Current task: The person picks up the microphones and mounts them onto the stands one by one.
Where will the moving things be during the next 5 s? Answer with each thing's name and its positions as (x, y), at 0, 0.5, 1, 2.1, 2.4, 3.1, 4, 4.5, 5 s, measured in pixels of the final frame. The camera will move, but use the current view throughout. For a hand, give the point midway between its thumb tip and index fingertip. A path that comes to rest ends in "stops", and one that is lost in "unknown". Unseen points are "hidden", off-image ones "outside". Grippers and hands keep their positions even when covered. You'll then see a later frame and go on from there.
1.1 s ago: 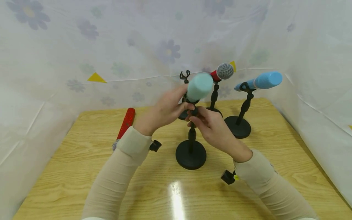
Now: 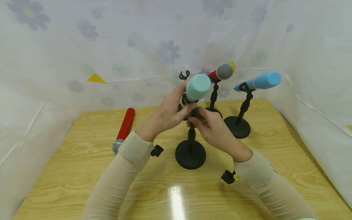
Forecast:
mint green microphone: (195, 90) (195, 93) (195, 91) (195, 91) (195, 91) (197, 92) (197, 92) (195, 96) (196, 104)
left hand: (198, 92) (198, 95) (198, 95) (199, 133) stops
right hand: (191, 120) (191, 120) (191, 125) (191, 148) stops

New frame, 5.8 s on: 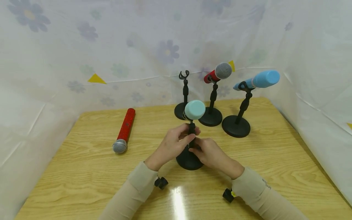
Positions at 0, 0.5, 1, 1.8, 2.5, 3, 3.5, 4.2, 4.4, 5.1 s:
mint green microphone: (194, 110) (194, 110) (194, 110) (194, 110) (194, 110) (194, 110) (197, 108) (210, 102) (213, 99) (221, 95)
black microphone stand: (191, 144) (191, 144) (191, 146) (191, 145) (191, 145) (191, 145) (194, 143) (204, 136) (206, 134) (212, 130)
left hand: (199, 133) (196, 134) (198, 135) (197, 135) (194, 146) (192, 159) (193, 157) (202, 150) (204, 149) (211, 144)
right hand: (191, 147) (190, 147) (190, 146) (190, 146) (193, 154) (194, 156) (196, 155) (206, 149) (208, 148) (215, 142)

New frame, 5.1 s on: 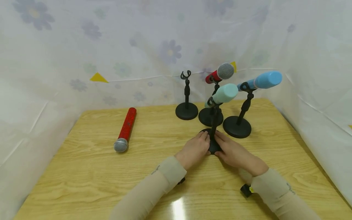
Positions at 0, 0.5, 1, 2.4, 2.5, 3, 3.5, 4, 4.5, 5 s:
mint green microphone: (222, 95) (228, 93) stops
black microphone stand: (187, 100) (187, 100) (187, 100) (187, 99) (187, 99) (187, 99) (186, 100) (183, 103) (182, 110) (181, 117)
left hand: (212, 144) (216, 142) (216, 142) (181, 116) (180, 115) (184, 113) (185, 116) (181, 120) (179, 129) (178, 136)
right hand: (216, 143) (222, 141) (223, 140) (187, 116) (187, 115) (189, 112) (188, 114) (186, 119) (185, 126) (186, 133)

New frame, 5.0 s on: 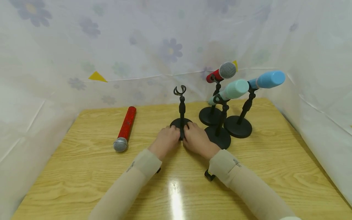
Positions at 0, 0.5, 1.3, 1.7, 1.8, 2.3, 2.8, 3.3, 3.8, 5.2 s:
black microphone stand: (182, 116) (182, 124) (183, 127) (183, 127) (183, 127) (183, 128) (182, 128) (182, 128) hidden hidden
red microphone with silver head: (126, 128) (126, 128) (126, 128) (126, 128) (126, 128) (126, 128) (126, 128) (126, 128) (128, 128) (143, 108)
left hand: (178, 135) (178, 142) (183, 143) (182, 143) (181, 144) (173, 141) (142, 120) (127, 123) (130, 128) (147, 112)
right hand: (187, 132) (187, 142) stops

